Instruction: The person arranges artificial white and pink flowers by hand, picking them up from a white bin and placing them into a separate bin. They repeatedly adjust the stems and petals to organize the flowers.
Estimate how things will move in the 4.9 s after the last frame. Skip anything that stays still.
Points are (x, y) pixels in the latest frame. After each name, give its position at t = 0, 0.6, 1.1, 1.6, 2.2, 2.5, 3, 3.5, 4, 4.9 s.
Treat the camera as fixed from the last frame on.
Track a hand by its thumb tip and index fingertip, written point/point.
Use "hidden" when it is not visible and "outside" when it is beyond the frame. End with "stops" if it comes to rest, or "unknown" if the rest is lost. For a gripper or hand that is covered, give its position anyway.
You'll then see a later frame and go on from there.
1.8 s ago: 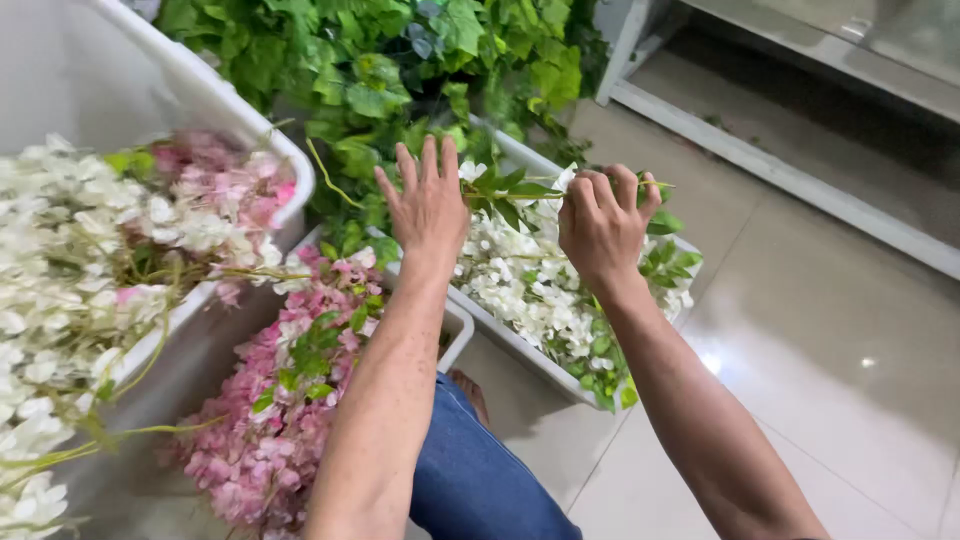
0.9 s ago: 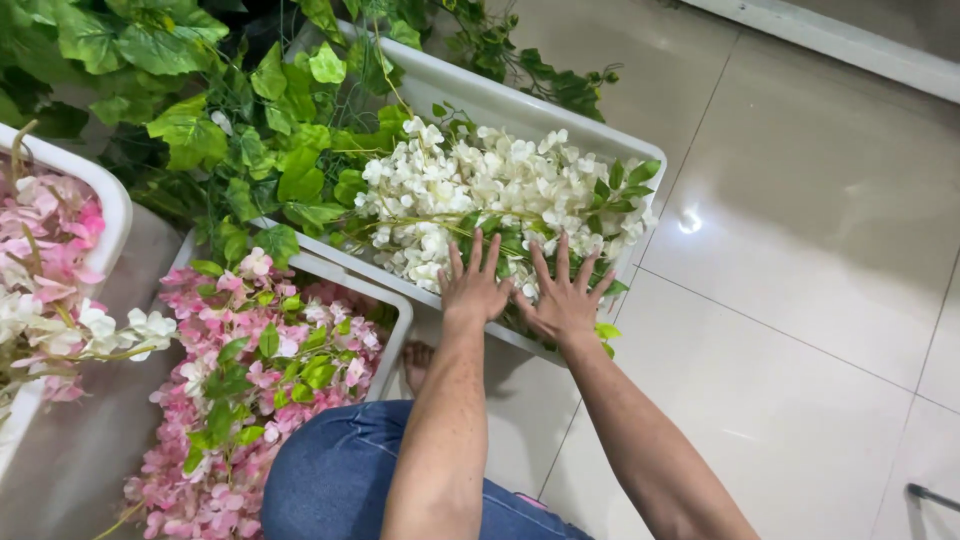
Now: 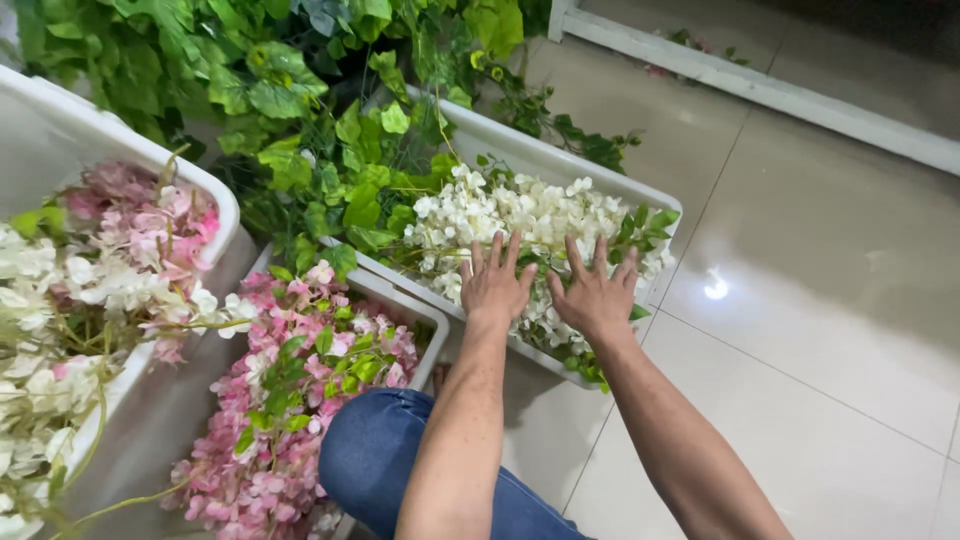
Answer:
left hand: (533, 264)/(517, 235) (431, 154)/(383, 79) (28, 385)/outside (95, 485)/(62, 461) (117, 461)/(88, 428) (55, 485)/(43, 459) (11, 495)/outside outside outside outside
right hand: (542, 275)/(570, 239) (445, 166)/(460, 77) (85, 354)/(26, 271) (88, 442)/(28, 434) (65, 407)/(56, 392) (18, 381)/outside (46, 425)/(3, 403) (78, 479)/(19, 462) (52, 529)/(26, 499) outside

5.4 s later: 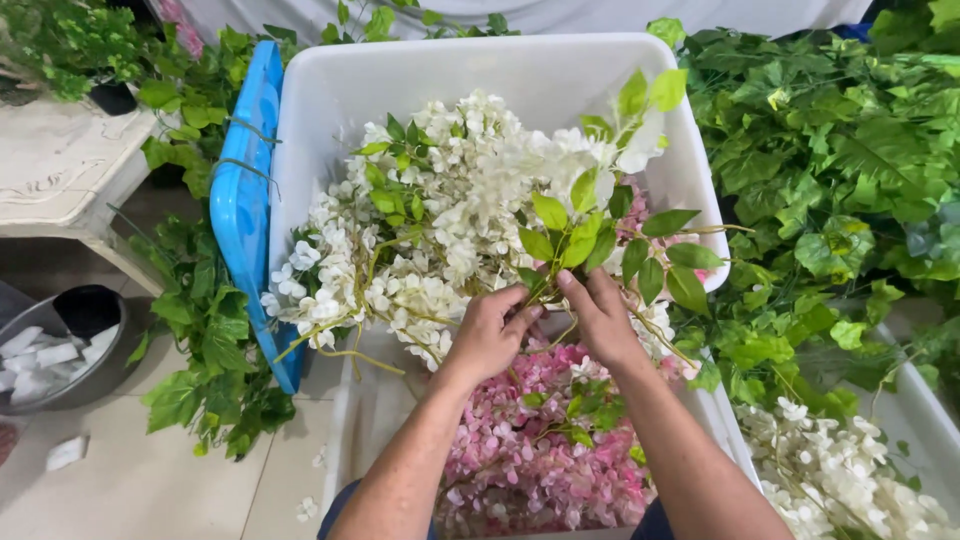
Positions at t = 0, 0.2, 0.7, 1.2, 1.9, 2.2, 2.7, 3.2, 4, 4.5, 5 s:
white flower sprig with long green stem: (585, 202) (598, 204) (568, 226) (491, 203) (478, 194) (459, 202) (440, 199) (485, 211) (556, 281) (551, 290) (570, 307)
left hand: (543, 310)/(538, 320) (548, 306)/(543, 319) (493, 292)/(495, 304) (452, 275)/(464, 282) (523, 332)/(486, 264) (516, 315)/(483, 273) (498, 301)/(479, 290) (516, 293)/(486, 276) (547, 336)/(539, 345) (564, 355)/(541, 375) (531, 399)/(535, 343)
right hand: (569, 280)/(565, 275) (551, 298)/(554, 271) (607, 252)/(680, 195) (533, 299)/(525, 290) (534, 318)/(533, 292) (542, 291)/(555, 226) (513, 305)/(510, 302) (511, 319)/(491, 321) (582, 290)/(559, 246) (554, 284)/(524, 279) (581, 288)/(577, 284)

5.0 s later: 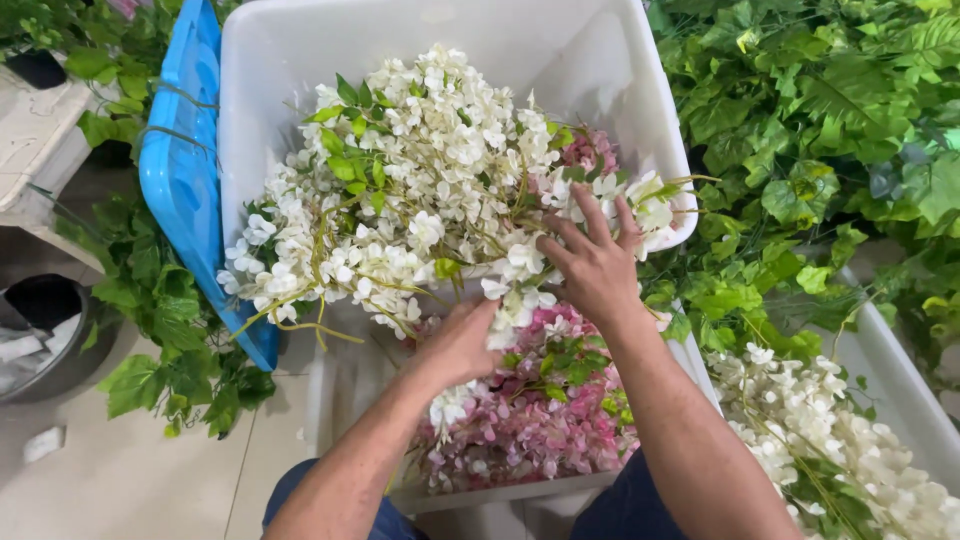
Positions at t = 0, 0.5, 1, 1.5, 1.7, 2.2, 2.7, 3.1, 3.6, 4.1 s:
white flower sprig with long green stem: (533, 270) (538, 263) (702, 288) outside outside outside (794, 427) stops
left hand: (499, 364)/(501, 309) (457, 275)/(475, 246) (636, 260)/(648, 230) (928, 378)/(942, 375) outside outside/(853, 532) outside/(839, 538) outside (915, 423)/outside (491, 299)/(479, 233)
right hand: (543, 250)/(539, 247) (589, 272)/(566, 239) (749, 329)/(758, 280) outside outside outside outside outside outside (562, 279)/(578, 222)

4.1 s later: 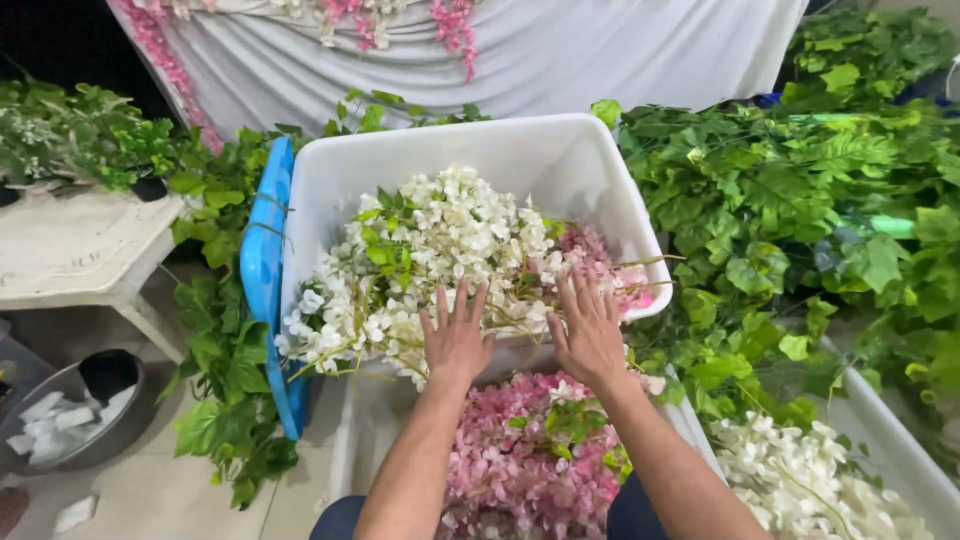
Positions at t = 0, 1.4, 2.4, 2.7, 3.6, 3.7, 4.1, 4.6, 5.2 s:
left hand: (492, 336)/(482, 285) (465, 293)/(456, 292) (511, 294)/(497, 278) (508, 298)/(495, 291) (499, 345)/(486, 323) (495, 340)/(482, 320) (431, 320)/(407, 305) (397, 325)/(359, 307) (368, 340)/(337, 334)
right hand: (545, 316)/(556, 273) (535, 306)/(531, 294) (502, 350)/(504, 321) (506, 336)/(505, 322) (571, 321)/(570, 310) (578, 313)/(579, 305) (525, 319)/(525, 298) (518, 325)/(518, 307) (519, 328)/(521, 314)

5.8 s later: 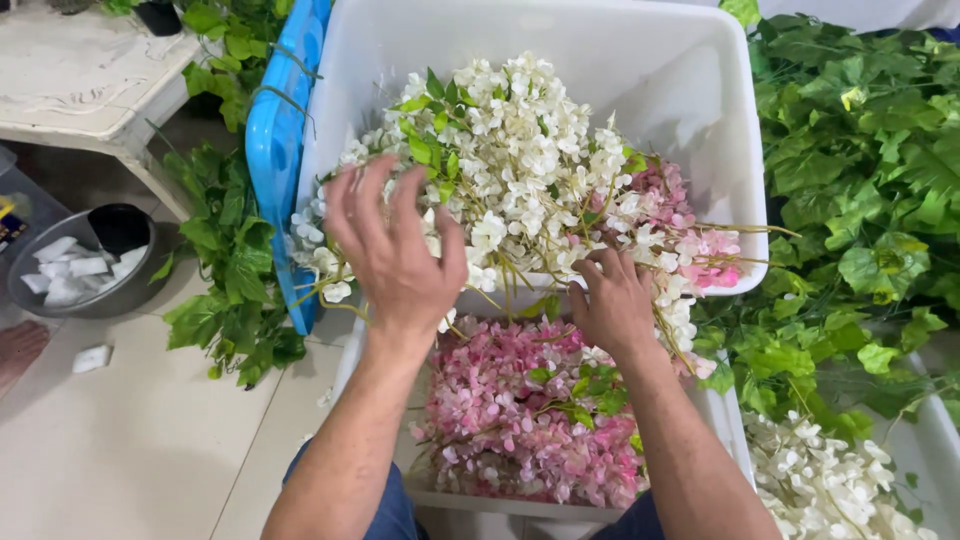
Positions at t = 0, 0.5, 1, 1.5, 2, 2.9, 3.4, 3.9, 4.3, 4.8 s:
branching white flower sprig with leaves: (375, 240) (385, 234) (417, 231) (436, 229) (427, 225) (432, 229) (435, 228) (419, 220) (441, 211) (469, 165)
left hand: (430, 205)/(421, 167) (400, 252)/(395, 258) (485, 250)/(481, 253) (552, 261)/(548, 253) (505, 234)/(484, 242) (585, 283)/(564, 266) (536, 260)/(544, 237) (435, 254)/(414, 248) (461, 240)/(441, 237) (549, 233)/(527, 189)
right hand: (574, 291)/(576, 271) (567, 290)/(569, 275) (550, 281)/(539, 257) (569, 276)/(571, 241) (543, 303)/(533, 298) (585, 257)/(567, 249) (569, 267)/(567, 254) (498, 308)/(485, 285) (508, 298)/(513, 300) (532, 288)/(537, 286)

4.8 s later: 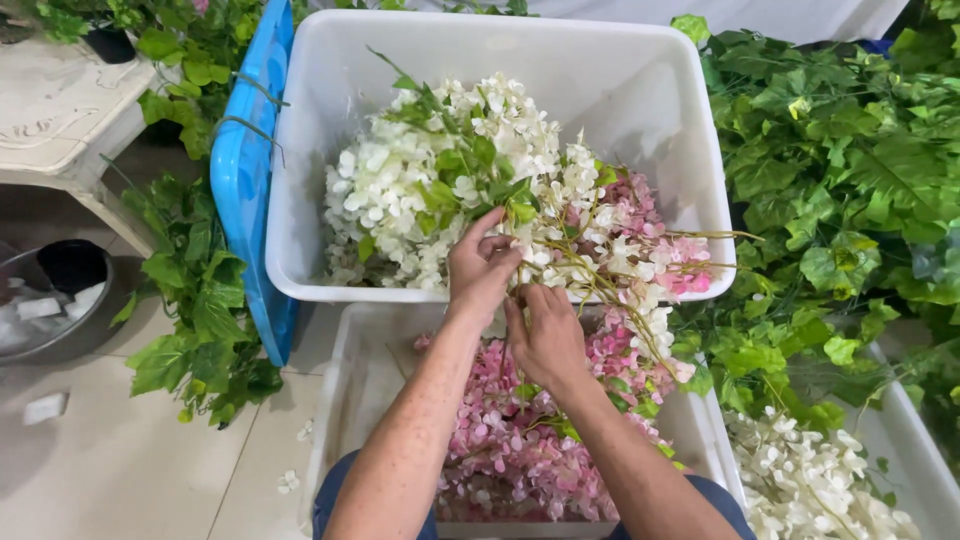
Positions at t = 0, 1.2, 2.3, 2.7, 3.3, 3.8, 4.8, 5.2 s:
branching white flower sprig with leaves: (442, 187) (493, 154) (513, 169) (546, 169) (534, 182) (538, 187) (527, 184) (471, 169)
left hand: (526, 251)/(502, 208) (531, 296)/(529, 268) (488, 248)/(460, 233) (471, 238)/(461, 215) (516, 293)/(508, 283) (504, 277)/(499, 274) (461, 256)/(457, 255) (497, 225)/(483, 214)
right hand: (512, 307)/(517, 304) (597, 272)/(594, 269) (611, 266)/(605, 266) (678, 260)/(674, 258) (577, 268)/(577, 268) (613, 256)/(612, 254) (622, 264)/(627, 261) (553, 345)/(557, 336)

